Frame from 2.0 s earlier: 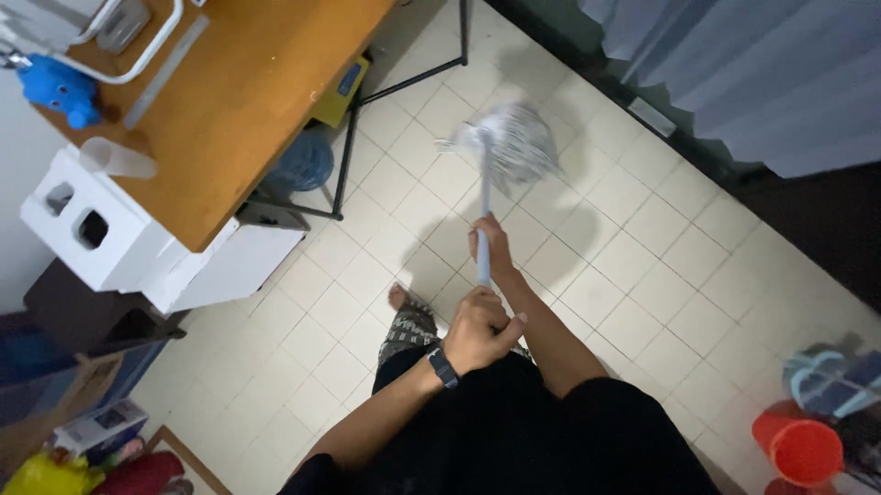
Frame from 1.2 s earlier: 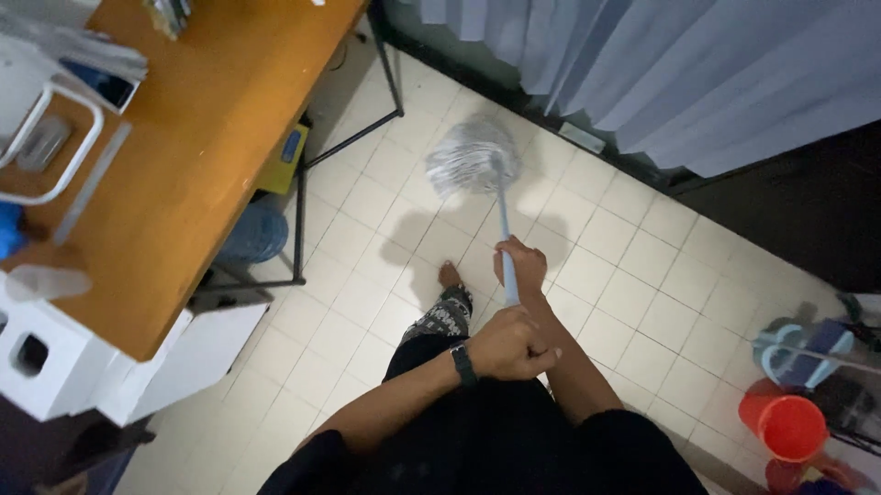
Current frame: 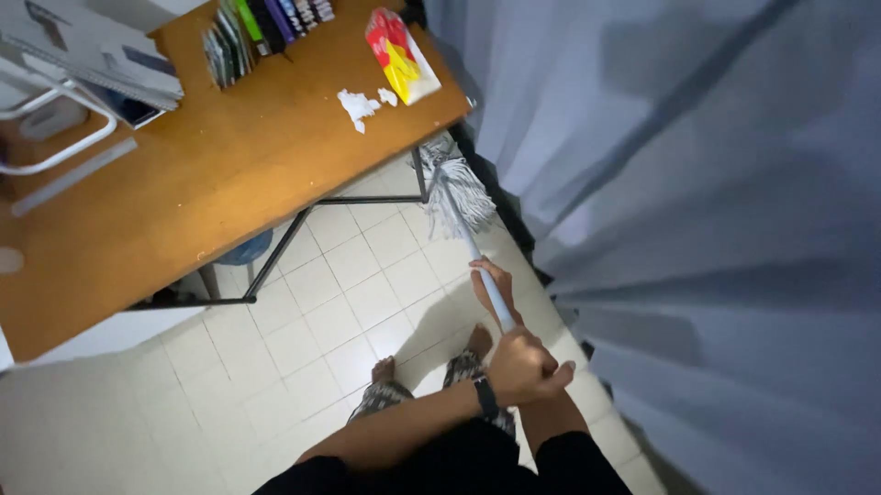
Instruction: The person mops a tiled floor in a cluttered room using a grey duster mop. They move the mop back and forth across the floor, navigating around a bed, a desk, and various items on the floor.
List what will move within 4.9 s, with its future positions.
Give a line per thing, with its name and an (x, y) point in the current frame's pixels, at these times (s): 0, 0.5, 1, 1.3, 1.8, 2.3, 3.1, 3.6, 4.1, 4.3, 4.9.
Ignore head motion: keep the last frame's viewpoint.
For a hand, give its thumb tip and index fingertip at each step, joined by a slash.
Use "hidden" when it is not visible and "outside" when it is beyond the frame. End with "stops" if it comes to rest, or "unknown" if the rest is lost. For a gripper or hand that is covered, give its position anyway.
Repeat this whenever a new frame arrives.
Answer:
grey string mop: (449, 195) (462, 155) (480, 161) (468, 223) (334, 310) (230, 336) (536, 476) (488, 359) (410, 443) (393, 459) outside
left hand: (571, 363)/(539, 382) (615, 241)/(594, 272) (622, 273)/(586, 307) (598, 327)/(553, 363) (302, 437)/(266, 490) outside outside outside outside outside outside
right hand: (473, 270)/(468, 265) (490, 210)/(486, 211) (503, 227)/(502, 238) (488, 275)/(490, 281) (355, 343)/(363, 343) (296, 385)/(306, 392) (492, 473)/outside (450, 430)/(455, 413) (420, 460)/(421, 465) (419, 472)/(420, 482) outside

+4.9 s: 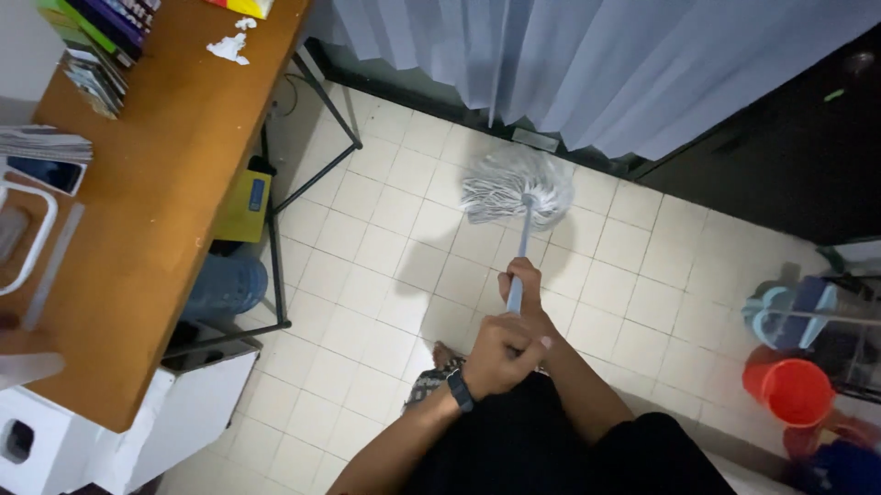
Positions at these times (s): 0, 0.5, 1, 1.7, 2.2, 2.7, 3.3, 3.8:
grey string mop: (527, 203) (430, 273) (709, 242) outside outside (871, 280) (676, 309) (879, 427)
left hand: (547, 335)/(514, 362) (523, 371)/(494, 415) (770, 376)/(732, 406) outside (817, 322)/(817, 340) (848, 346)/(828, 361) (710, 436)/(655, 427) outside
right hand: (500, 271)/(517, 286) (426, 323)/(456, 326) (623, 301)/(631, 316) (766, 295)/(765, 307) (777, 288)/(777, 290) (705, 286)/(712, 303) (575, 309)/(579, 328) (700, 386)/(697, 399)

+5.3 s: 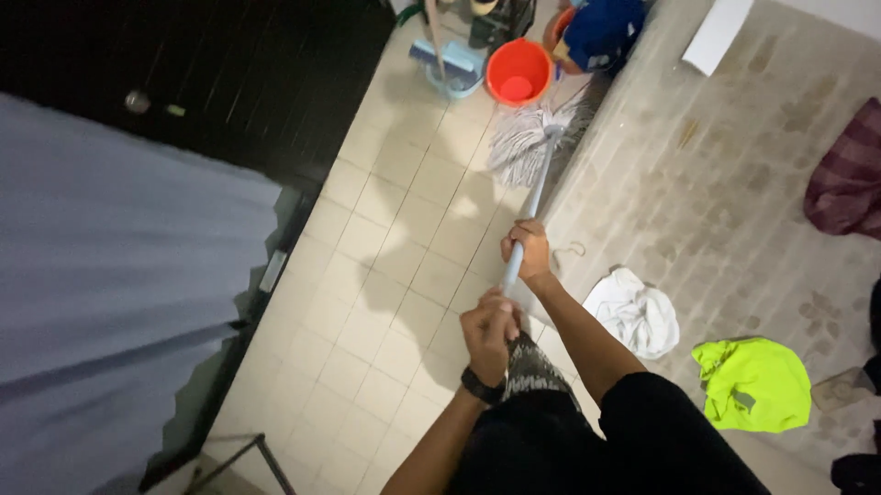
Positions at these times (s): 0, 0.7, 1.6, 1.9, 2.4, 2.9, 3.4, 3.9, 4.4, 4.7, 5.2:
grey string mop: (549, 143) (341, 487) (370, 365) (407, 277) (314, 414) (338, 474) outside outside outside outside outside
left hand: (505, 299)/(509, 341) outside outside (451, 429)/(460, 451) (415, 488)/outside outside outside outside outside outside outside
right hand: (506, 234)/(509, 242) (371, 471)/(386, 485) (427, 369)/(441, 373) (444, 309)/(456, 313) (394, 423)/(412, 421) (421, 448)/(438, 444) (473, 482)/(483, 476) outside outside outside outside

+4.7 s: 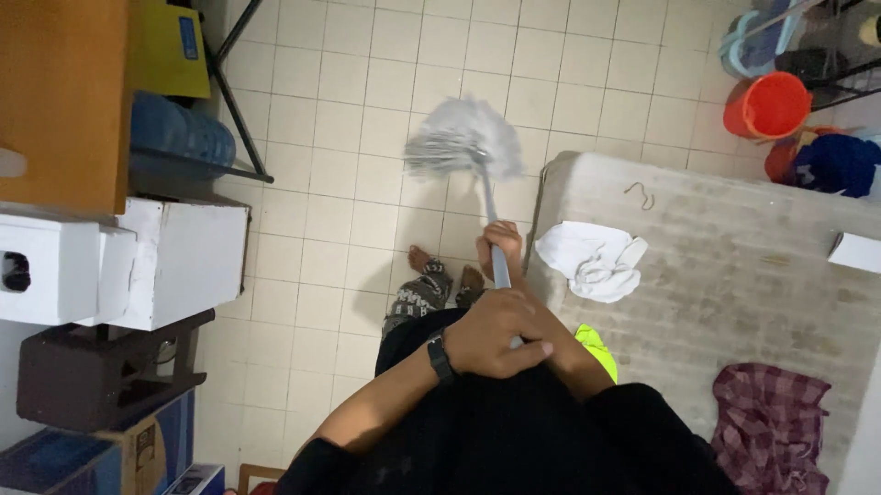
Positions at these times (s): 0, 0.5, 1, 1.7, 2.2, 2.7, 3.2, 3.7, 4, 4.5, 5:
grey string mop: (479, 157) (391, 130) (134, 36) (214, 156) (435, 236) (310, 271) (121, 327) (268, 354) (383, 356) (418, 388) (247, 425)
left hand: (556, 335)/(517, 353) (366, 264)/(344, 294) (204, 177)/(216, 209) (325, 273)/(304, 299) (439, 402)/(409, 418) (267, 446)/(252, 470) (148, 491)/outside outside (312, 461)/outside (300, 446)/(353, 490) outside
right hand: (479, 232)/(490, 253) (392, 196)/(407, 216) (221, 151)/(218, 138) (301, 223)/(309, 231) (427, 278)/(438, 296) (325, 310)/(338, 325) (207, 362)/(226, 368) (304, 376)/(318, 368) (386, 343)/(410, 342) (394, 356)/(404, 367) (246, 393)/(268, 393)

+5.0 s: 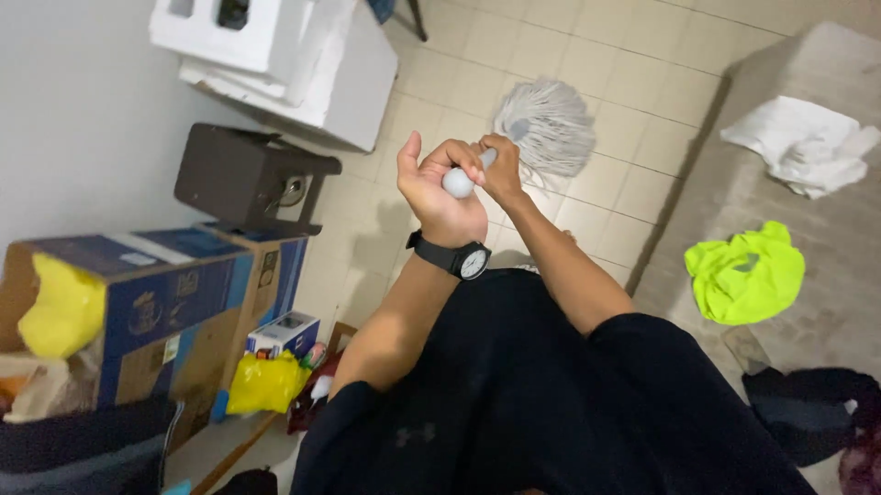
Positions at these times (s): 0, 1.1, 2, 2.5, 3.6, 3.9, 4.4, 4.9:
grey string mop: (520, 131) (625, 175) (415, 148) (463, 166) (526, 174) (403, 154) (464, 162) (648, 245)
left hand: (407, 138)/(465, 177) (491, 189)/(530, 232) (332, 244)/(386, 264) (372, 247)/(433, 273) (388, 240)/(430, 271) (336, 250)/(383, 279) (412, 252)/(439, 262) (633, 313)/(652, 347)
right hand: (465, 153)/(483, 162) (557, 186)/(563, 203) (405, 190)/(421, 199) (441, 202)/(456, 212) (467, 197)/(479, 211) (390, 204)/(407, 216) (437, 214)/(454, 225) (554, 261)/(574, 272)

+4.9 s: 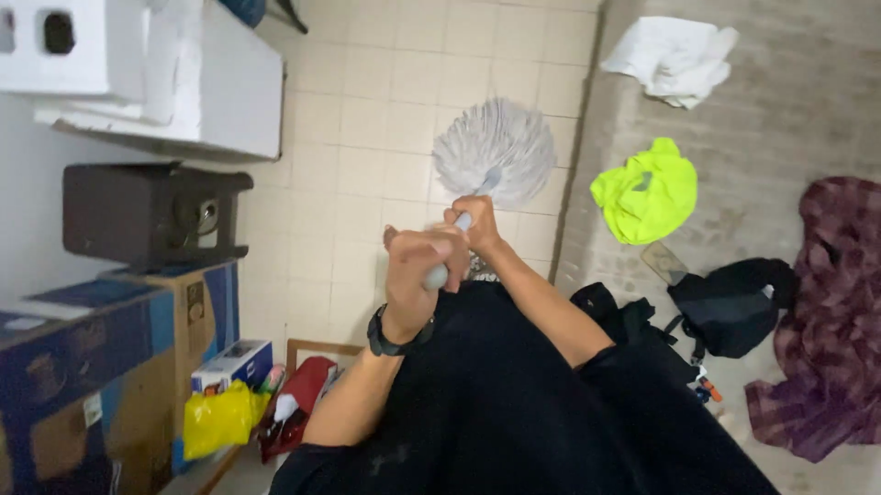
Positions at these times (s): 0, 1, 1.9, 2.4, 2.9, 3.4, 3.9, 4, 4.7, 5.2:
grey string mop: (491, 176) (603, 62) (256, 210) (217, 274) (486, 237) (380, 258) (314, 194) (302, 190) (211, 341) (276, 289)
left hand: (433, 237)/(457, 265) (547, 196)/(533, 248) (148, 357)/(188, 385) (250, 355)/(254, 399) (394, 354)/(369, 393) (257, 410)/(257, 438) (266, 381)/(255, 409) (266, 377)/(249, 409) (358, 375)/(348, 408) (411, 372)/(407, 411)
right hand: (439, 218)/(463, 224) (525, 148)/(531, 167) (271, 252)/(286, 269) (275, 301)/(299, 306) (431, 261)/(441, 279) (331, 290)/(346, 307) (324, 259)/(334, 268) (323, 251)/(333, 265) (309, 339)/(323, 337) (350, 300)/(363, 303)

